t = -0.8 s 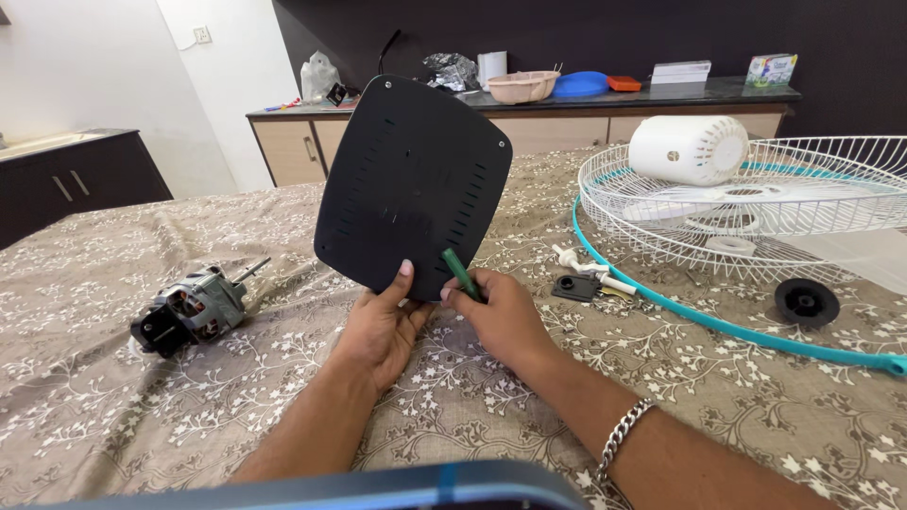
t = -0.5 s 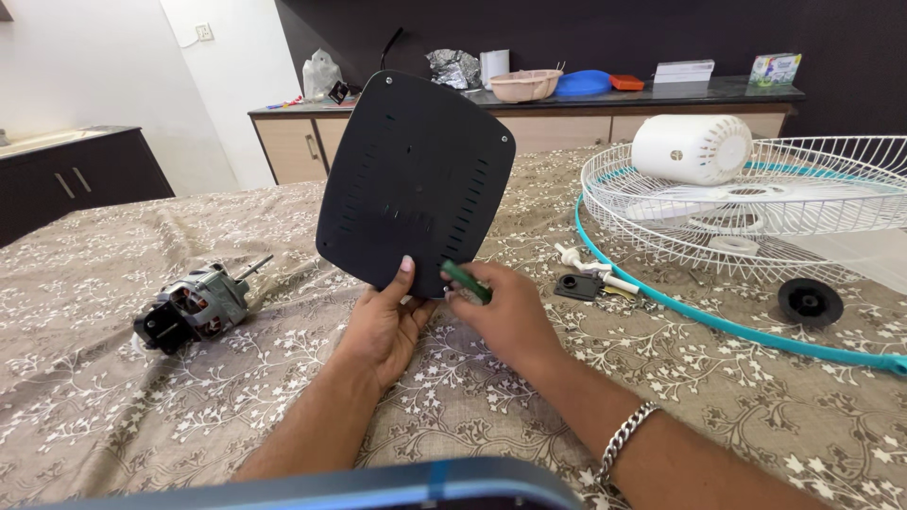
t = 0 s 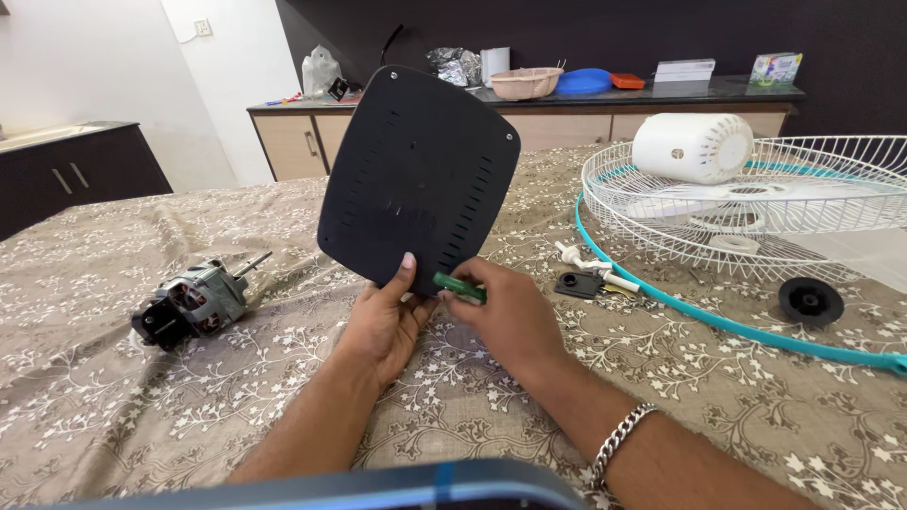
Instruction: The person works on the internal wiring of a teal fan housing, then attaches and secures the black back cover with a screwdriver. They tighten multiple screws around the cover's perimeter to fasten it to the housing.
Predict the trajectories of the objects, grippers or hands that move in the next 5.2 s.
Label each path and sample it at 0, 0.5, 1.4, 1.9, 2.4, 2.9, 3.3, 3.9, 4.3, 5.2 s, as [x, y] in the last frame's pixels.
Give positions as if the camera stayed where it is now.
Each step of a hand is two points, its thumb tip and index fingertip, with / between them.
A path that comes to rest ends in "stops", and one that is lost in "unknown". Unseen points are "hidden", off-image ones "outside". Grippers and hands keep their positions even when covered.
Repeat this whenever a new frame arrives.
green-handled screwdriver: [458, 286] [506, 257] [463, 283] [461, 285] [461, 286] [458, 285] [453, 284] [439, 288] hidden hidden
left hand: [405, 258]/[414, 257] [380, 251]/[382, 250] [407, 265]/[391, 258] [409, 264]/[392, 257] [407, 263]/[392, 255] [405, 264]/[391, 255] [404, 263]/[391, 256] stops
right hand: [443, 297]/[455, 285] [497, 235]/[489, 264] [445, 291]/[462, 283] [442, 292]/[457, 283] [442, 294]/[457, 283] [440, 296]/[455, 276] [442, 294]/[438, 260] [443, 306]/[424, 261] [435, 304]/[413, 270] [436, 311]/[418, 277]

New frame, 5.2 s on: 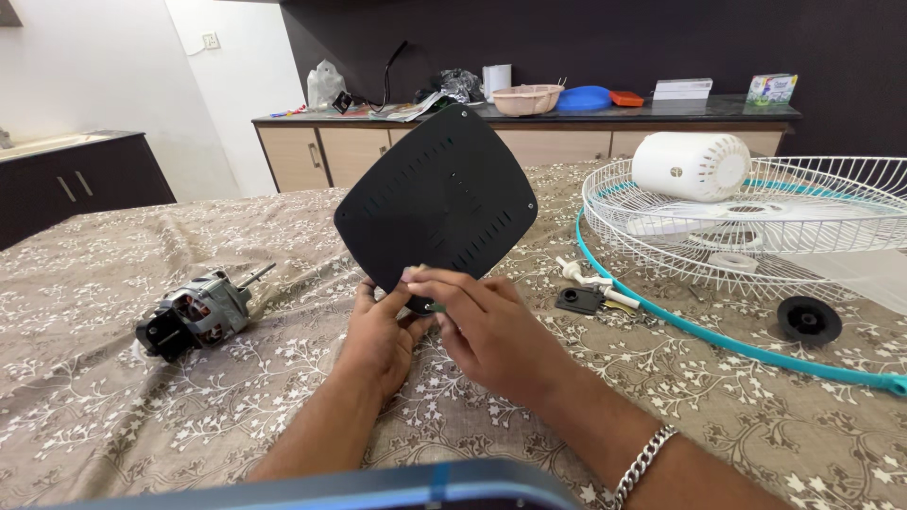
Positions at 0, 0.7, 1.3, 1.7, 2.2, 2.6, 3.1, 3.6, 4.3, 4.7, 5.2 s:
teal fan housing with black cover: [435, 205] [441, 207] [448, 213] [446, 216] [425, 220] [439, 225] [443, 221] [461, 225] [488, 244] [482, 244] [477, 245]
green-handled screwdriver: hidden hidden [459, 299] [455, 301] [442, 310] [447, 316] [448, 320] [449, 323] [568, 304] [571, 310] [555, 326]
left hand: [403, 273]/[393, 267] [402, 272]/[395, 266] [409, 272]/[396, 266] [410, 273]/[394, 266] [405, 277]/[380, 269] [415, 282]/[389, 267] [414, 276]/[389, 267] [425, 280]/[400, 268] [424, 282]/[418, 266] [418, 281]/[414, 266] [425, 283]/[403, 268]
right hand: [440, 325]/[423, 292] [445, 327]/[418, 311] [449, 322]/[427, 304] [448, 317]/[468, 286] [447, 313]/[470, 307] [452, 320]/[473, 327] [453, 325]/[470, 330] [452, 326]/[468, 333] [555, 356]/[568, 347] [564, 352]/[576, 350] [552, 351]/[561, 343]

